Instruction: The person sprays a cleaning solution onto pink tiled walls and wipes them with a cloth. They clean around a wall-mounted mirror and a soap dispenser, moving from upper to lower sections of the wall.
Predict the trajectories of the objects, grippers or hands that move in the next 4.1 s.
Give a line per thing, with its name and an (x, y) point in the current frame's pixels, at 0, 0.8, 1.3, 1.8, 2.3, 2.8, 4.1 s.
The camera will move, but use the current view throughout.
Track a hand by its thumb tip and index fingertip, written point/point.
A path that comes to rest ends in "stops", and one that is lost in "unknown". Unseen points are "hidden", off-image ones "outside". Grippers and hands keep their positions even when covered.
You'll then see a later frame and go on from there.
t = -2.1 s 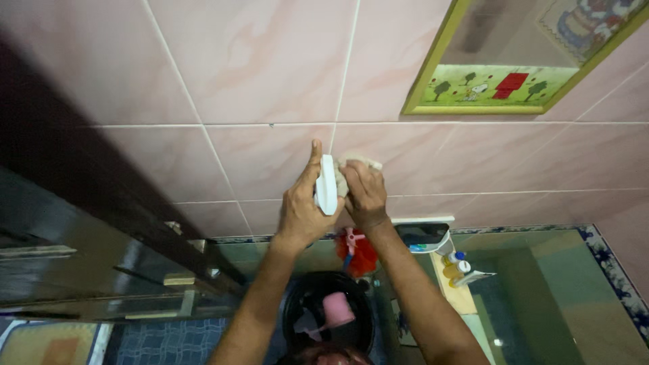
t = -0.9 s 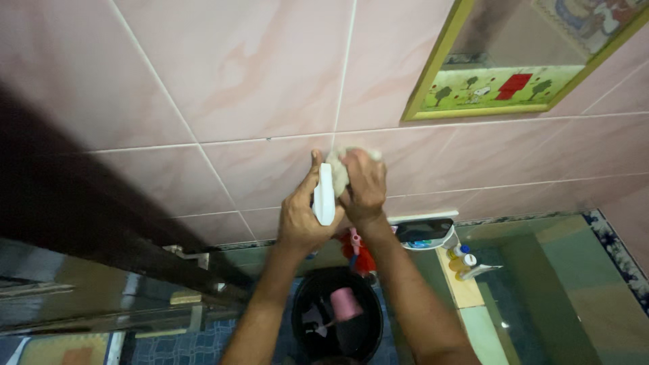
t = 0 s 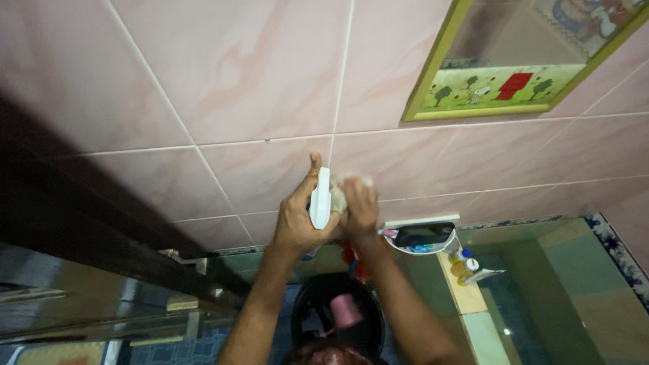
white trigger spray bottle: (320, 202) (325, 209) (332, 206) (336, 204) (344, 218) (364, 241) (393, 246)
beige cleaning cloth: (344, 191) (359, 201) (373, 164) (374, 204) (381, 199) (405, 161) (398, 206)
left hand: (333, 212)/(312, 151) (336, 215)/(316, 156) (343, 213)/(320, 153) (349, 212)/(323, 155) (354, 219)/(334, 177) (375, 241)/(365, 205) (403, 243)/(385, 198)
right hand: (337, 200)/(343, 185) (359, 201)/(373, 186) (368, 169)/(389, 151) (369, 203)/(383, 191) (376, 198)/(395, 184) (400, 160)/(419, 146) (384, 207)/(406, 192)

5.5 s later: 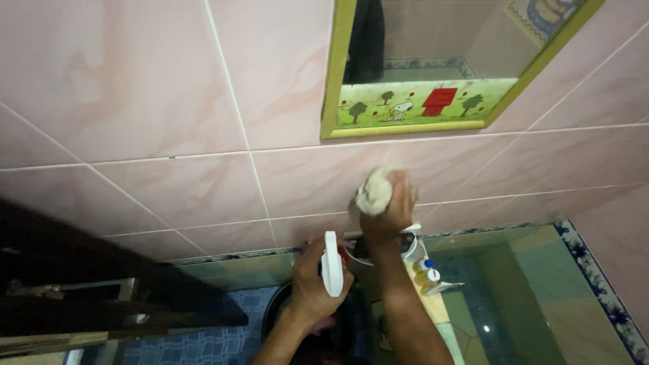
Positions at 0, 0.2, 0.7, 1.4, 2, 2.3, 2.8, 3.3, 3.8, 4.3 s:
white trigger spray bottle: (332, 268) (333, 267) (339, 271) (308, 295) (273, 298) (245, 307) (219, 309) (219, 308) (284, 296) (351, 283)
beige cleaning cloth: (375, 191) (360, 221) (385, 183) (377, 163) (352, 167) (235, 173) (270, 227) (306, 223) (345, 325) (382, 325)
left hand: (341, 267)/(339, 239) (343, 266)/(338, 237) (350, 274)/(346, 240) (321, 296)/(318, 259) (287, 297)/(280, 262) (260, 305)/(254, 266) (236, 307)/(229, 271) (235, 310)/(236, 276) (295, 305)/(297, 275) (359, 296)/(356, 265)
right hand: (361, 190)/(388, 177) (350, 217)/(370, 207) (372, 185)/(397, 173) (359, 167)/(389, 151) (334, 161)/(358, 149) (238, 173)/(245, 149) (270, 228)/(276, 215) (310, 220)/(324, 214) (370, 319)/(359, 302) (394, 318)/(389, 303)

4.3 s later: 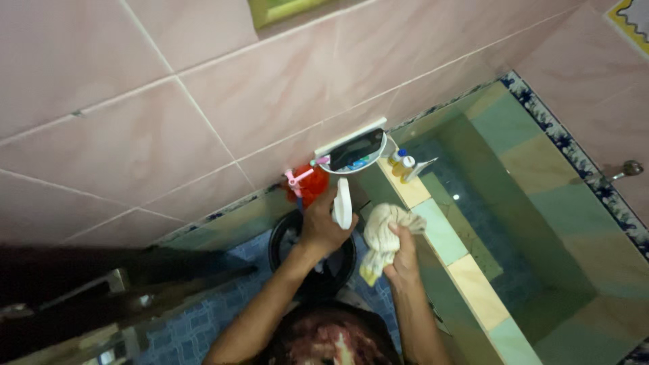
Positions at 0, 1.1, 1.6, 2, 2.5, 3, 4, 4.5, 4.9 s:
white trigger spray bottle: (343, 206) (394, 162) (380, 165) (379, 162) (384, 160) (385, 163) (372, 168) (365, 171) (364, 171)
beige cleaning cloth: (383, 233) (411, 132) (357, 125) (401, 103) (381, 108) (364, 116) (349, 121) (390, 106) (357, 107)
left hand: (355, 215)/(342, 186) (405, 165)/(394, 141) (392, 166)/(383, 141) (388, 162)/(383, 135) (395, 162)/(390, 132) (396, 162)/(392, 132) (382, 165)/(376, 141) (374, 170)/(367, 141) (375, 170)/(368, 140)
right hand: (393, 223)/(384, 211) (417, 122)/(413, 120) (361, 114)/(362, 111) (419, 84)/(416, 86) (403, 93)/(398, 94) (386, 96)/(382, 97) (357, 112)/(352, 110) (402, 94)/(393, 95) (367, 96)/(381, 93)

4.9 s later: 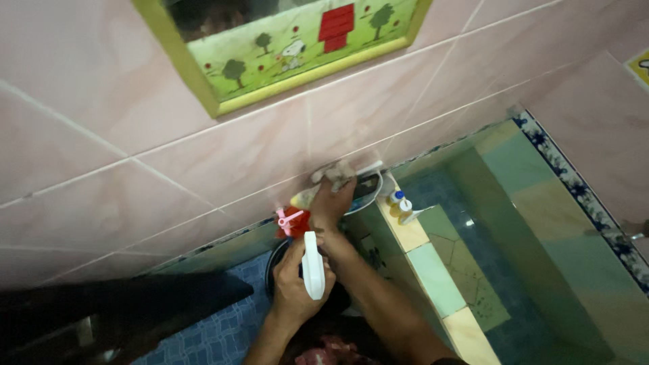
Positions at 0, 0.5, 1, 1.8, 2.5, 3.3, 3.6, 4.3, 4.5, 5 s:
white trigger spray bottle: (312, 269) (308, 272) (304, 271) (270, 286) (262, 289) (268, 283) (270, 282) (288, 259) (288, 263) (258, 285)
beige cleaning cloth: (328, 179) (348, 172) (388, 159) (312, 186) (300, 190) (298, 195) (362, 172) (323, 195) (332, 196) (310, 202)
left hand: (326, 265)/(317, 237) (322, 268)/(313, 238) (316, 270)/(308, 239) (283, 281)/(275, 253) (277, 283)/(268, 255) (282, 279)/(273, 251) (282, 277)/(273, 251) (299, 260)/(290, 236) (299, 262)/(290, 238) (271, 283)/(261, 257)
right hand: (337, 170)/(352, 165) (341, 179)/(364, 167) (389, 152)/(402, 146) (314, 186)/(333, 176) (304, 185)/(322, 177) (308, 194)/(325, 184) (367, 164)/(375, 161) (330, 186)/(335, 182) (337, 188)/(341, 183) (317, 190)/(320, 186)

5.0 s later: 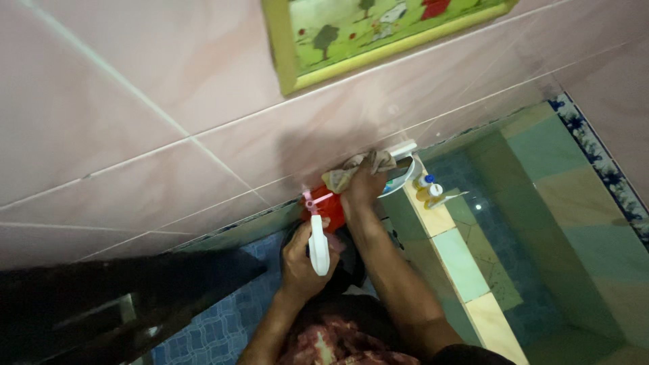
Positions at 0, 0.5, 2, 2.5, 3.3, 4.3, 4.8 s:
white trigger spray bottle: (318, 247) (263, 281) (308, 345) outside (207, 356) (226, 322) (211, 322)
beige cleaning cloth: (357, 167) (340, 218) (360, 303) (312, 214) (306, 192) (298, 191) (244, 214)
left hand: (330, 246)/(323, 219) (276, 281)/(270, 254) (322, 345)/(310, 320) outside/(264, 342) (225, 349)/(216, 317) (240, 317)/(231, 290) (227, 315)/(215, 285)
right hand: (367, 155)/(369, 151) (359, 209)/(347, 198) (365, 292)/(359, 283) (310, 206)/(315, 200) (293, 201)/(310, 185) (293, 197)/(307, 182) (248, 217)/(263, 198)

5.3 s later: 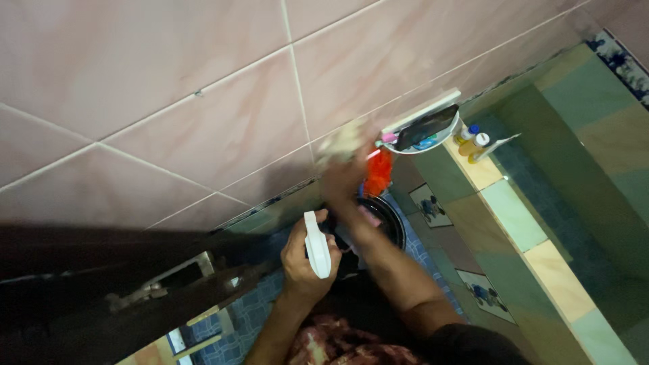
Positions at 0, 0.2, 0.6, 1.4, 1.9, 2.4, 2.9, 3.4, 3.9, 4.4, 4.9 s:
white trigger spray bottle: (316, 248) (321, 250) (325, 219) (341, 213) (342, 221) (334, 231) (328, 232) (328, 231) (324, 234) (320, 238) (305, 245)
beige cleaning cloth: (341, 143) (332, 153) (385, 123) (385, 135) (384, 134) (415, 118) (447, 102) (424, 115) (404, 128) (355, 162) (354, 180)
left hand: (331, 242)/(320, 213) (333, 242)/(323, 215) (337, 217)/(331, 190) (352, 213)/(346, 184) (356, 221)/(349, 190) (347, 227)/(339, 198) (343, 227)/(334, 199) (341, 227)/(336, 199) (337, 229)/(330, 200) (335, 232)/(327, 203) (321, 237)/(310, 210)
right hand: (345, 142)/(355, 132) (332, 158)/(345, 142) (383, 121)/(391, 120) (390, 123)/(398, 120) (390, 125)/(400, 122) (425, 106)/(426, 106) (465, 86)/(459, 80) (439, 101)/(428, 105) (416, 114)/(414, 117) (368, 148)/(360, 144) (362, 170)/(356, 165)

